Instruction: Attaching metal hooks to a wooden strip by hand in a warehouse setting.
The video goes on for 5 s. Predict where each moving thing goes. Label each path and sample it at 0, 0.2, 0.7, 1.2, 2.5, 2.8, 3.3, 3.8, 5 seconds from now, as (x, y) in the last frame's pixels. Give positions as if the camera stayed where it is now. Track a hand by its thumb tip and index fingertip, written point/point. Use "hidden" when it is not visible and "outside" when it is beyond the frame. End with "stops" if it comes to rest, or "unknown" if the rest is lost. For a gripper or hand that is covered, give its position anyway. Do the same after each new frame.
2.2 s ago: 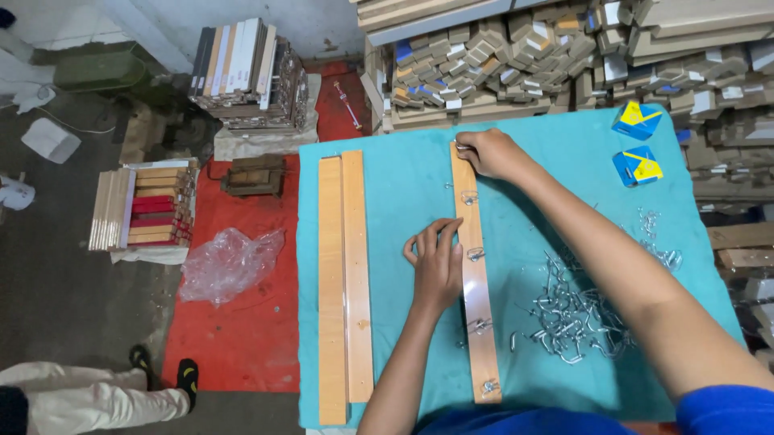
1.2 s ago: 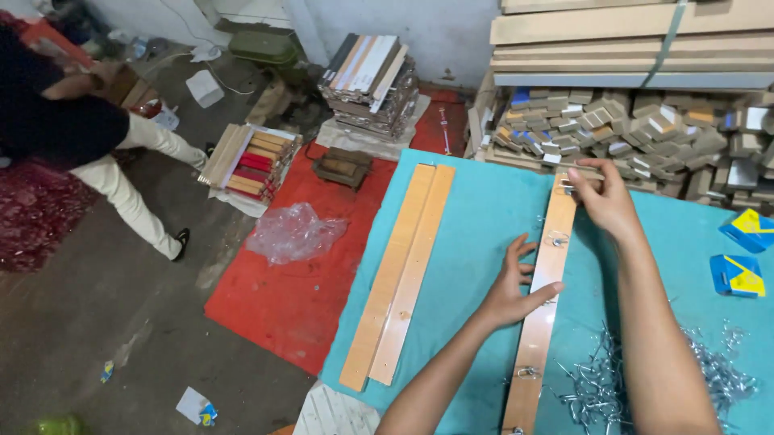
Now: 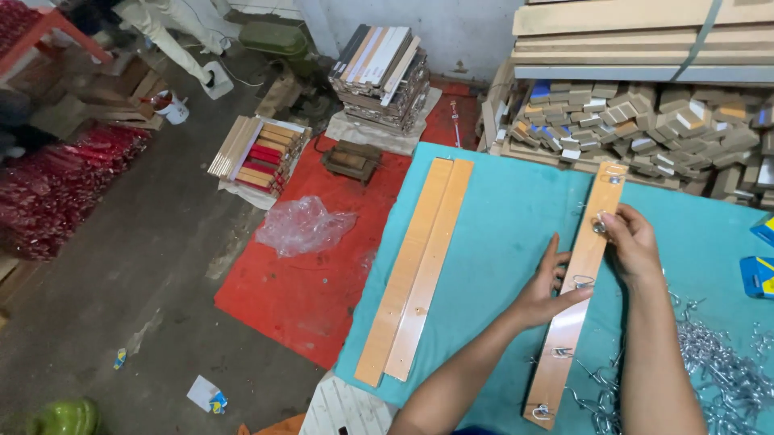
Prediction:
wooden strip fitted with metal hooks: (577, 294) (583, 285) (607, 264) (581, 259) outside outside outside outside hidden
left hand: (587, 290)/(553, 234) (588, 292)/(568, 243) (568, 322)/(559, 311) (541, 328)/(536, 303) outside outside outside outside (412, 294)/(383, 278)
right hand: (603, 215)/(602, 206) (622, 210)/(617, 208) (665, 206)/(664, 226) (587, 259)/(593, 232) outside outside outside outside (656, 365)/(642, 355)

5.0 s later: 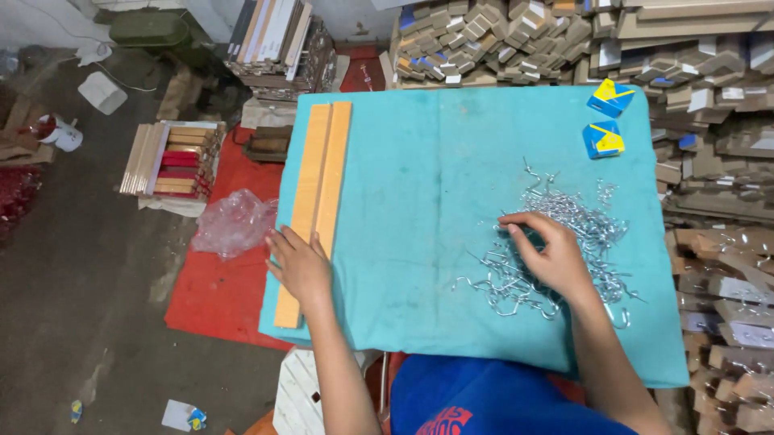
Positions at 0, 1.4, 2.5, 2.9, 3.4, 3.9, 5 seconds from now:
plain light-orange wooden strip: (304, 211) (373, 217) (433, 221) (419, 199) (439, 164) (457, 166) (424, 202)
left hand: (315, 236)/(284, 229) (378, 176)/(331, 143) (441, 165)/(434, 153) (429, 149)/(419, 122) (461, 168)/(445, 94) (478, 181)/(466, 103) (438, 156)/(429, 136)
right hand: (512, 227)/(500, 221) (473, 194)/(473, 166) (453, 173)/(452, 150) (448, 149)/(448, 124) (472, 112)/(484, 79) (510, 99)/(510, 89) (525, 193)/(536, 186)

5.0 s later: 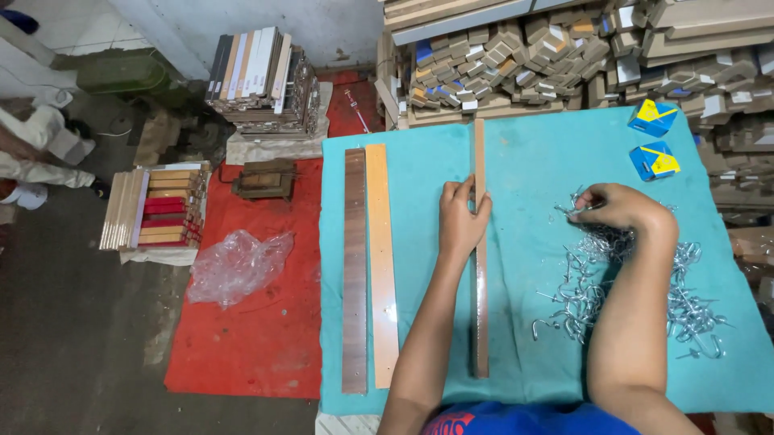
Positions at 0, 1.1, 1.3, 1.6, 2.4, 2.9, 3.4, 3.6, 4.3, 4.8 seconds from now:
plain light-orange wooden strip: (480, 245) (483, 242) (484, 245) (487, 249) (498, 249) (506, 251) (506, 251) (506, 251) (516, 247) (508, 246)
small metal screw eye hook: hidden (607, 219) (600, 203) (561, 165) (503, 173) (505, 179) (499, 174) (523, 168) (496, 175) (488, 174)
left hand: (486, 194)/(471, 174) (486, 191)/(474, 176) (487, 193)/(477, 180) (493, 197)/(477, 171) (496, 173)/(499, 168) (476, 172)/(482, 167) (472, 194)/(477, 194) (476, 194)/(483, 194) (481, 197)/(488, 202) (485, 197)/(487, 202)
right hand: (573, 220)/(579, 211) (617, 219)/(608, 221) (618, 196)/(605, 199) (565, 161)/(569, 155) (511, 174)/(508, 167) (511, 179)/(512, 170) (500, 176)/(500, 167) (525, 165)/(526, 160) (497, 175)/(499, 168) (488, 173)/(491, 163)

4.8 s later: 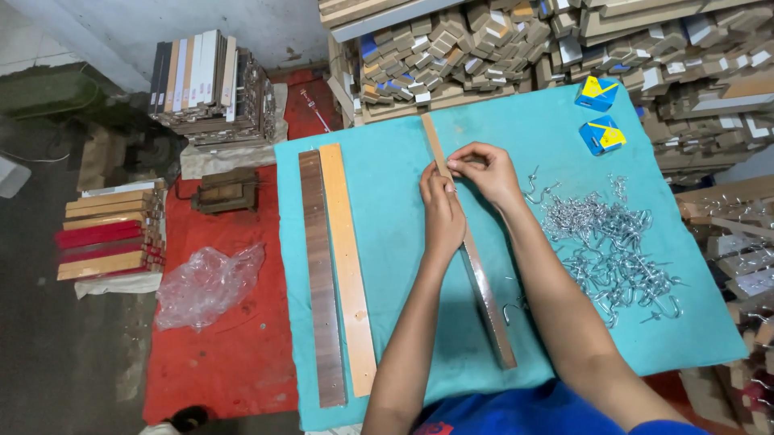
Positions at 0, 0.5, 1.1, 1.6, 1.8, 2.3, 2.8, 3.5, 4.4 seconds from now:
plain light-orange wooden strip: (469, 242) (460, 241) (459, 242) (460, 241) (462, 240) (470, 249) (480, 256) (479, 248) (478, 244)
small metal screw eye hook: (449, 164) (441, 158) (438, 142) (443, 160) stops
right hand: (449, 164)/(451, 153) (442, 160)/(442, 152) (436, 143)/(435, 134) (445, 160)/(444, 152) (445, 161)/(444, 155) (444, 165)/(450, 162) (449, 166)/(444, 157) (448, 156)/(448, 150) (451, 163)/(453, 159)

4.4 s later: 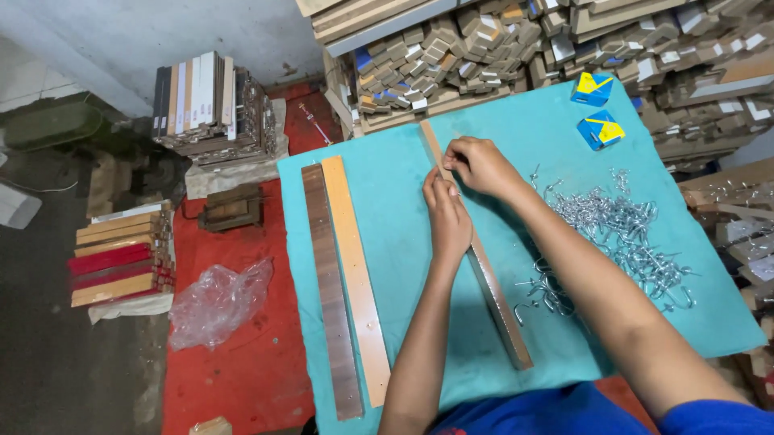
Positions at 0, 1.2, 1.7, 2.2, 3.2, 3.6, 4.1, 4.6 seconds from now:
plain light-orange wooden strip: (476, 244) (472, 241) (581, 226) outside outside outside outside outside
small metal screw eye hook: (444, 163) hidden (615, 147) outside outside outside outside outside
left hand: (451, 190)/(456, 189) (423, 180)/(431, 181) (569, 127)/(575, 129) outside outside outside outside outside
right hand: (449, 166)/(450, 162) (451, 168)/(455, 165) (616, 149)/(630, 153) outside outside outside outside outside

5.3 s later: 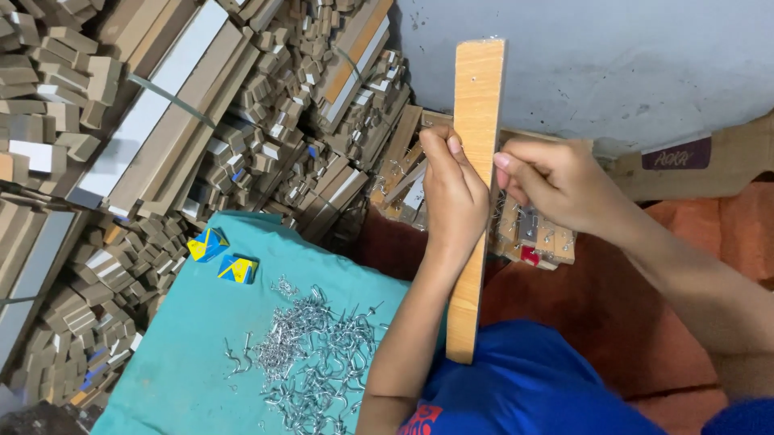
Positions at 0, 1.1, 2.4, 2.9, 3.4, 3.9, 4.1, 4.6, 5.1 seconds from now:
plain light-orange wooden strip: (474, 202) (466, 203) (324, 321) outside outside outside outside outside outside
small metal screw eye hook: (497, 158) (487, 166) (309, 265) (240, 363) outside outside outside outside outside
left hand: (449, 142)/(457, 140) (443, 147)/(446, 155) (267, 286)/(273, 279) (158, 432)/(174, 424) outside outside outside outside outside
right hand: (500, 161)/(500, 191) (500, 175)/(506, 187) (308, 264)/(338, 292) (282, 340)/(262, 356) outside/(230, 428) outside outside outside outside

